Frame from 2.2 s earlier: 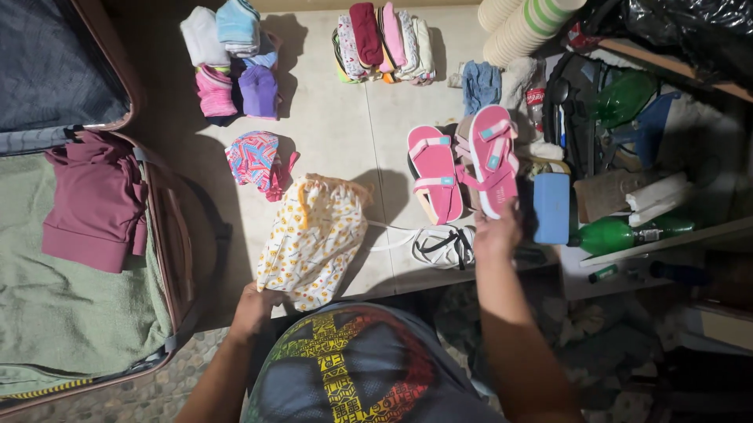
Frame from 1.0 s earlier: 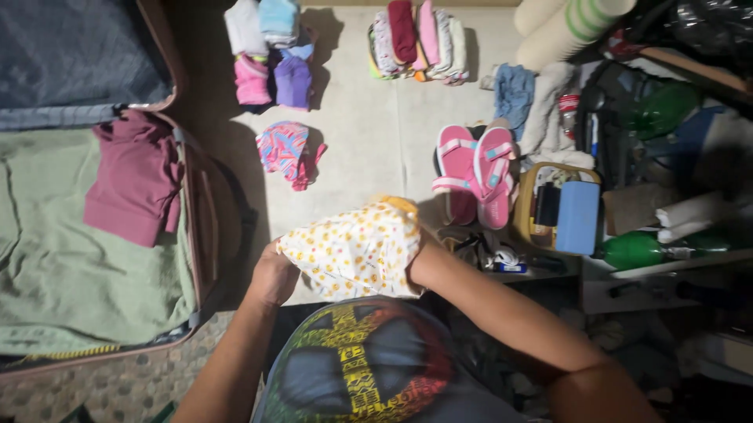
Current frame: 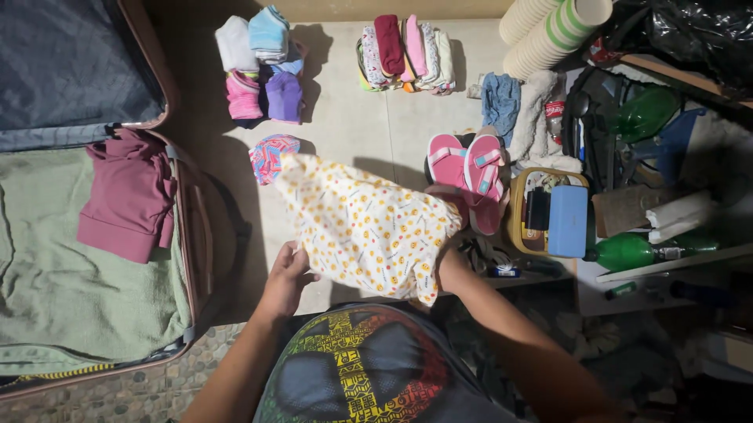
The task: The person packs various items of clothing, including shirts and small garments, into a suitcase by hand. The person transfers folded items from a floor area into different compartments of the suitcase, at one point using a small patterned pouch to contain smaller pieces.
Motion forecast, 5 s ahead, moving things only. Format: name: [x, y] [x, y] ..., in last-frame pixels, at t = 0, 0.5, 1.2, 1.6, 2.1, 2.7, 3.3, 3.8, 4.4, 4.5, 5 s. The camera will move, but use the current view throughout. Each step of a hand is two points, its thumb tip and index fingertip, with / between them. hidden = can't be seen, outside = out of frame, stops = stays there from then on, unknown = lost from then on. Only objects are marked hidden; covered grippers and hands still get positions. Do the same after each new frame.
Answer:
white drawstring pouch with yellow print: [367, 229] [341, 230] [273, 241] [322, 248] [362, 207] [511, 174] [391, 248] [371, 257] [442, 189] [472, 161] [487, 117]
beige sandal with pale pink straps: hidden [476, 225] [486, 179] stops
left hand: [300, 248]/[307, 245] [262, 258]/[271, 250] [223, 268]/[229, 258] [287, 282]/[285, 284] [265, 214]/[273, 192] [428, 214]/[427, 186] [329, 266]/[334, 269] [337, 262]/[308, 261] [392, 238]/[392, 220] [391, 249]/[389, 225] [283, 304]/[285, 281]
right hand: [409, 253]/[413, 222] [502, 206]/[496, 199] [483, 216]/[497, 200] [362, 260]/[382, 190] [419, 218]/[416, 224] [541, 200]/[531, 188] [423, 267]/[428, 268] [398, 262]/[410, 248] [452, 210]/[455, 189] [494, 181]/[497, 148] [508, 78]/[503, 47]

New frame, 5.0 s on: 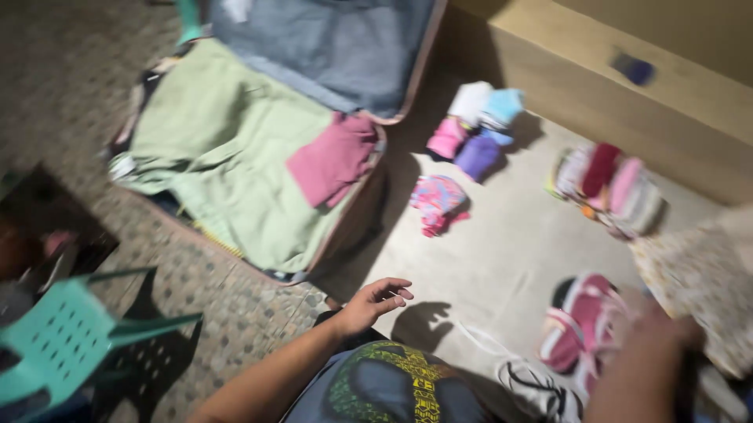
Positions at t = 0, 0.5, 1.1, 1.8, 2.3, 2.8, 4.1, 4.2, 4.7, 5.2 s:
white drawstring pouch with yellow print: [704, 282] [687, 271] [686, 260] stops
mauve sports bra: [333, 159] [333, 159] [361, 164] [376, 209] [415, 209] [421, 229] [423, 245] [416, 240] [423, 219] [444, 182]
pink and blue patterned bikini top: [439, 202] [439, 202] [439, 202] [439, 202] [439, 202] [439, 202] [439, 202] [439, 202] [485, 207] [480, 175]
left hand: [400, 300]/[409, 283] [334, 209]/[331, 202] [350, 161]/[334, 150] [339, 202]/[327, 176] [349, 206]/[366, 203] [362, 211]/[380, 215] [413, 253]/[417, 236] [405, 248]/[406, 235] [398, 223]/[408, 211] [430, 186]/[422, 159]
right hand: [745, 260]/outside [675, 278]/[683, 261] [456, 253]/[467, 244] [371, 214]/[382, 201] [497, 220]/[492, 207] [495, 256]/[495, 239] [484, 231]/[469, 227] [474, 195]/[491, 204] [482, 218]/[508, 205] [478, 190]/[505, 169]

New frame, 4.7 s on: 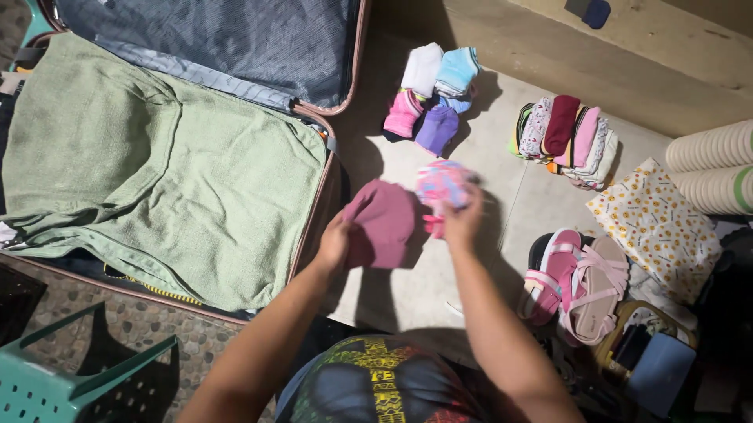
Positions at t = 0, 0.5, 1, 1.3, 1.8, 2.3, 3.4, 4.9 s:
mauve sports bra: [380, 223] [396, 178] [335, 208] stops
pink and blue patterned bikini top: [444, 189] [433, 163] [396, 168] [390, 176] [401, 169] stops
light green garment: [165, 170] [165, 170] [165, 170] [165, 170] [167, 190] [176, 207] [241, 238] [234, 197]
left hand: [354, 225]/[363, 209] [381, 177]/[367, 148] [274, 274]/[269, 246] [131, 239]/[97, 258] [86, 235]/[25, 253] [158, 259]/[120, 219] [214, 342]/[198, 315] [139, 271]/[107, 253]
right hand: [441, 201]/[467, 184] [435, 181]/[460, 152] [402, 188]/[421, 150] [389, 206]/[422, 171] [325, 236]/[337, 202] [282, 209]/[280, 187] [203, 245]/[193, 236] [272, 158]/[284, 94]

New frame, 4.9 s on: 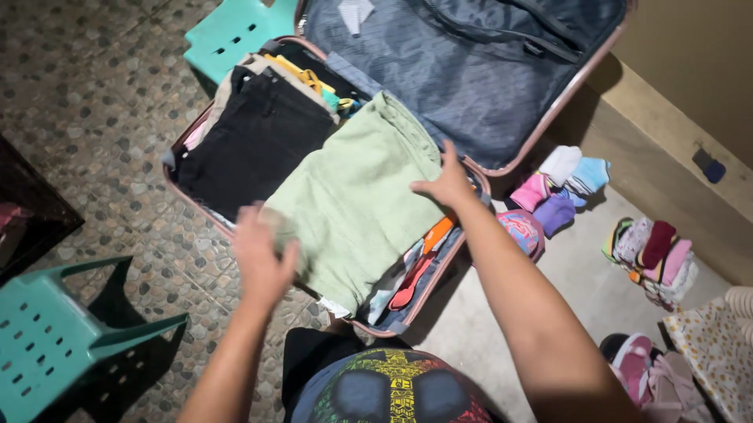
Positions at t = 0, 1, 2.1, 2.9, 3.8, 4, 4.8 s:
mauve sports bra: [532, 239] [532, 239] [532, 239] [566, 241] [524, 259] stops
pink and blue patterned bikini top: [519, 231] [519, 231] [519, 231] [547, 233] [610, 237] stops
light green garment: [355, 202] [609, 318] [540, 326] [566, 332] stops
bunch of white and light blue socks: [575, 169] [575, 169] [575, 169] [575, 169] [585, 182] [613, 196] [628, 193]
bunch of pink and purple socks: [542, 203] [542, 203] [542, 203] [542, 203] [542, 203] [542, 203] [577, 224]
left hand: [295, 242]/[280, 217] [460, 352]/[463, 335] [469, 357]/[459, 325] [528, 279]/[544, 237] [574, 180]/[567, 164] [590, 199]/[594, 173] [566, 216]/[573, 195]
right hand: [413, 185]/[449, 139] [725, 375]/outside [525, 343]/[555, 322] [540, 359]/[571, 343] [588, 187]/[586, 192] [608, 201]/[607, 202] [595, 241]/[607, 251]

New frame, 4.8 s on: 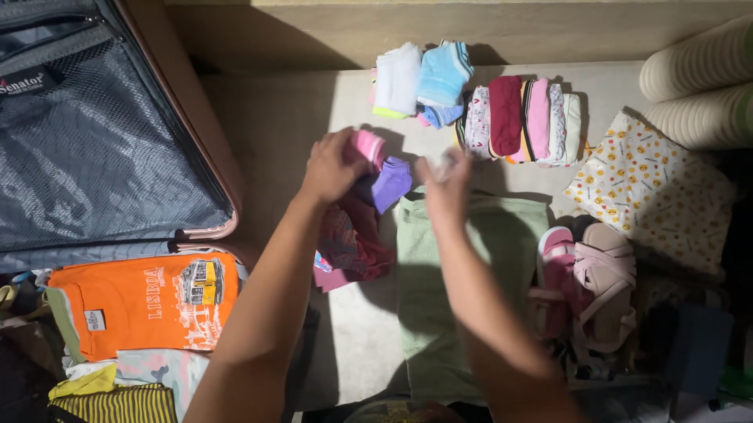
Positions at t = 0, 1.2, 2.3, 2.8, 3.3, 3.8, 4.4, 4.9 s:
mauve sports bra: [359, 253] [334, 215] [315, 131] stops
pink and blue patterned bikini top: [335, 241] [320, 237] [301, 107] stops
bunch of pink and purple socks: [378, 168] [391, 142] stops
yellow and black striped top: [112, 405] [112, 405] [112, 405] [112, 405] [112, 405] [132, 403] [118, 401] [97, 411]
left hand: [364, 164]/[354, 130] [333, 250]/[302, 248] [320, 362]/[309, 340] outside outside outside outside outside
right hand: [418, 162]/[448, 149] [342, 260]/[367, 213] [367, 317]/[360, 273] [363, 362]/[379, 304] [338, 320]/[356, 275] outside [370, 381]/[384, 329] [407, 406]/[398, 364]

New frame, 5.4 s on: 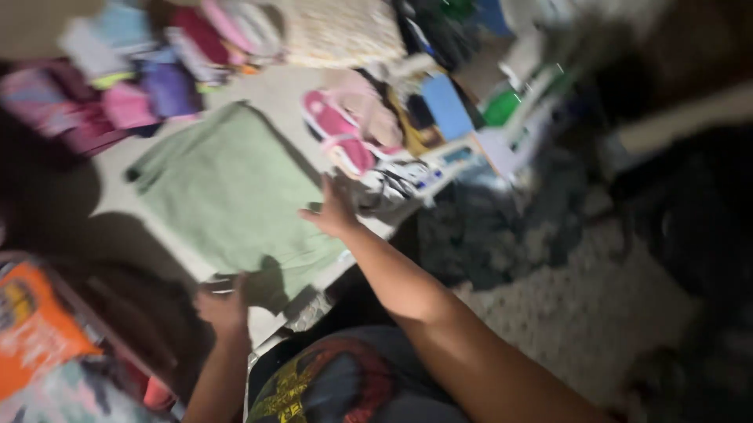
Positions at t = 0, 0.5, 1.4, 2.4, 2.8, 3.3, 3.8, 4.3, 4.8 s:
light green garment: [235, 200] [266, 220] [220, 290] [345, 158] [343, 60] [286, 87] [192, 172] stops
yellow and black striped top: hidden hidden hidden hidden outside outside outside outside [143, 245]
left hand: [243, 276]/[212, 283] [228, 258]/[225, 246] [141, 297]/[133, 278] [238, 101]/[239, 86] [210, 162]/[205, 149] outside outside outside outside
right hand: [301, 210]/[326, 170] [306, 227]/[316, 220] [329, 266]/[329, 227] [407, 198]/[395, 168] [403, 35]/[388, 44] [269, 92]/[260, 87] [114, 327]/[106, 315] outside [129, 272]/[103, 241]

